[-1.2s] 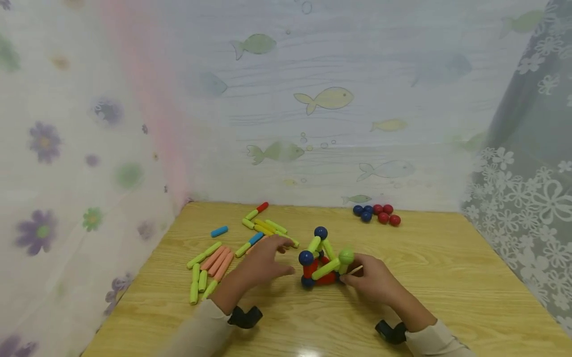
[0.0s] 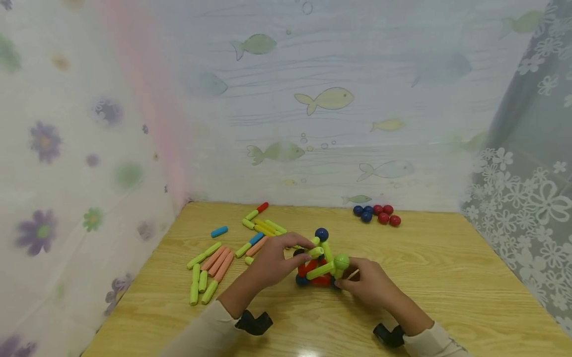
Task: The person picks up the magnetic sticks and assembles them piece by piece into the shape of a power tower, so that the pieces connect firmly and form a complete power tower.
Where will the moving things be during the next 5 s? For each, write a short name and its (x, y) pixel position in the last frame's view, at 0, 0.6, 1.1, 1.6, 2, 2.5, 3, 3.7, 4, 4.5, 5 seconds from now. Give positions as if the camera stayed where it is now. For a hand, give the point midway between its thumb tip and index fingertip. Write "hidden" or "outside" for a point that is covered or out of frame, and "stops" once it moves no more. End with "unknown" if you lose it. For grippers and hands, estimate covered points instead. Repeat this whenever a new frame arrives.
short lime-green magnetic stick: (315, 253) (325, 260) (322, 259) (314, 261) (314, 257) (308, 248) stops
long lime-green magnetic stick: (250, 261) (250, 261) (250, 261) (250, 261) (250, 261) (250, 261) (264, 266) (261, 261) stops
left hand: (311, 251) (322, 261) (316, 258) (321, 263) (317, 257) (257, 258) (259, 266) (246, 245) (248, 246) (247, 241) (240, 249)
right hand: (332, 276) (332, 276) (332, 277) (331, 295) (336, 276) (334, 283) stops

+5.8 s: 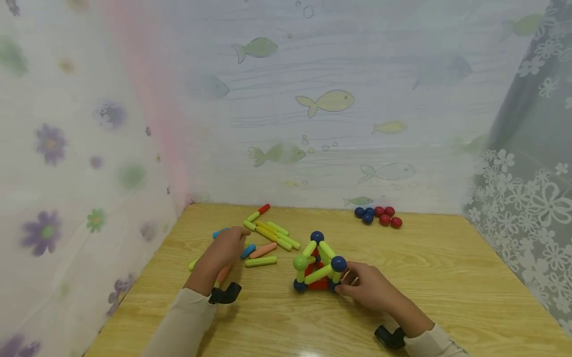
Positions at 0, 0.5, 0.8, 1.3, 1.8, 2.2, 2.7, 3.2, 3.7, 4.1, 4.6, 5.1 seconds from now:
short lime-green magnetic stick: hidden (317, 251) (324, 258) (325, 263) (319, 263) stops
short blue magnetic stick: (248, 251) (248, 251) (248, 251) (248, 251) (248, 251) (248, 251) (248, 251) (251, 248) (261, 234) (288, 237) (296, 242) (296, 242)
left hand: (248, 236) (311, 244) (319, 254) (321, 260) (305, 261) (283, 252) (246, 245) (247, 249) (258, 235) (288, 242) (296, 246) (297, 246)
right hand: (333, 283) (333, 282) (332, 282) (331, 282) (332, 285) (328, 291) stops

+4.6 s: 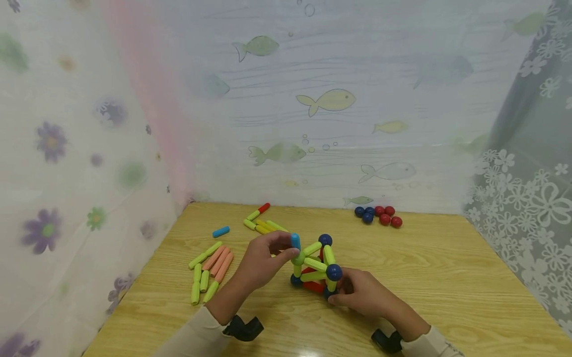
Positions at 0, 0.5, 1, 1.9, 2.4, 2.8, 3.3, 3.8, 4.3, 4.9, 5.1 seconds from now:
dark blue ball: (367, 218) (367, 218) (367, 218) (367, 218) (350, 216) (303, 232) (299, 233) (299, 227) (302, 223) stops
left hand: (296, 245) (297, 246) (298, 246) (301, 250) (301, 251) (301, 252) (300, 252) (285, 241) (253, 246) (222, 229) (229, 223)

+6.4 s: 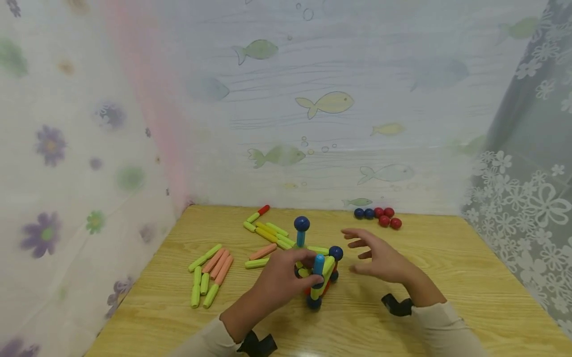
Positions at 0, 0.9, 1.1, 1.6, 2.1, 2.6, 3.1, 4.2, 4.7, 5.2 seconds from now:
short blue magnetic stick: (300, 239) (301, 239) (300, 239) (300, 239) (300, 239) (306, 229) (318, 230) stops
dark blue ball: (302, 224) (302, 224) (302, 224) (301, 224) (302, 224) (307, 215) (320, 216) stops
short blue magnetic stick: (319, 265) (319, 265) (319, 266) (318, 268) (318, 268) (309, 260) (301, 254) (294, 251) stops
red ball: (396, 224) (396, 223) (370, 219) (324, 255) (321, 253) (310, 245) (301, 238) (296, 235) stops
short lime-green magnetic stick: (205, 284) (205, 284) (205, 284) (205, 284) (205, 284) (205, 284) (205, 284) (199, 289) (205, 273) (211, 257)
left hand: (320, 270) (320, 272) (320, 271) (320, 271) (320, 271) (311, 264) (291, 258) (205, 276) (206, 281) (219, 259)
right hand: (343, 246) (386, 221) (364, 221) (323, 254) (324, 250) (336, 258) (334, 269) (328, 274) stops

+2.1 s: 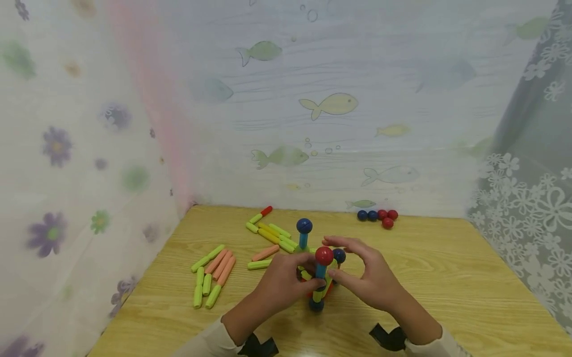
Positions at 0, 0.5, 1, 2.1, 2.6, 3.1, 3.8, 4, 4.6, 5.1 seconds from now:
short blue magnetic stick: (303, 241) (309, 231) (321, 232) (322, 233) stops
dark blue ball: (305, 226) (310, 217) (323, 218) (324, 219) stops
short blue magnetic stick: (321, 272) (312, 262) (304, 256) (298, 253) (298, 252) (296, 252) (294, 250) stops
red ball: (324, 256) (312, 247) (304, 240) (299, 237) (298, 238) (297, 237) stops
short lime-green magnetic stick: (207, 285) (207, 285) (207, 285) (201, 290) (207, 274) (213, 258) (334, 266) stops
left hand: (322, 273) (313, 266) (293, 260) (207, 276) (209, 281) (222, 259) (333, 262) (333, 262) (333, 273) (332, 273)
right hand: (327, 252) (339, 261) (336, 272) (331, 276) (330, 276) (329, 278) (328, 287) (327, 286) (365, 240) (380, 232)

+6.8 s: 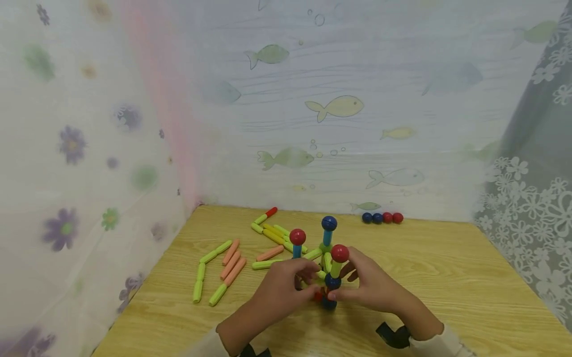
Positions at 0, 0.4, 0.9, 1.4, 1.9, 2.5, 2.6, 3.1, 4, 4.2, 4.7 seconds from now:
short blue magnetic stick: (327, 238) (328, 238) (325, 235) (326, 235) (325, 235) (326, 235) (326, 235) (326, 235) (326, 235) (326, 235) (349, 241)
dark blue ball: (329, 224) (329, 224) (327, 221) (328, 221) (327, 220) (327, 220) (328, 220) (328, 221) (328, 221) (327, 221) (352, 227)
short blue magnetic stick: (298, 252) (297, 252) (302, 256) (302, 256) (303, 252) (300, 247) (301, 252) (302, 252) (302, 256) (302, 256) (314, 233)
red ball: (298, 237) (297, 237) (302, 240) (303, 240) (302, 240) (299, 235) (298, 234) (301, 235) (303, 240) (302, 240) (316, 219)
red ball: (340, 254) (339, 254) (345, 248) (346, 247) (348, 248) (349, 248) (349, 247) (348, 248) (347, 251) (345, 252) (330, 250)
long lime-green magnetic stick: (265, 264) (265, 264) (273, 263) (275, 259) (307, 265) (322, 262) (322, 262) (322, 258) stops
left hand: (315, 279) (240, 260) (266, 262) (272, 264) (305, 268) (310, 270) (306, 267) (312, 261) (311, 258) (307, 258) (316, 258)
right hand: (327, 272) (325, 275) (333, 276) (334, 276) (334, 276) (333, 270) (333, 264) (336, 250) (335, 251) (333, 265) (346, 263)

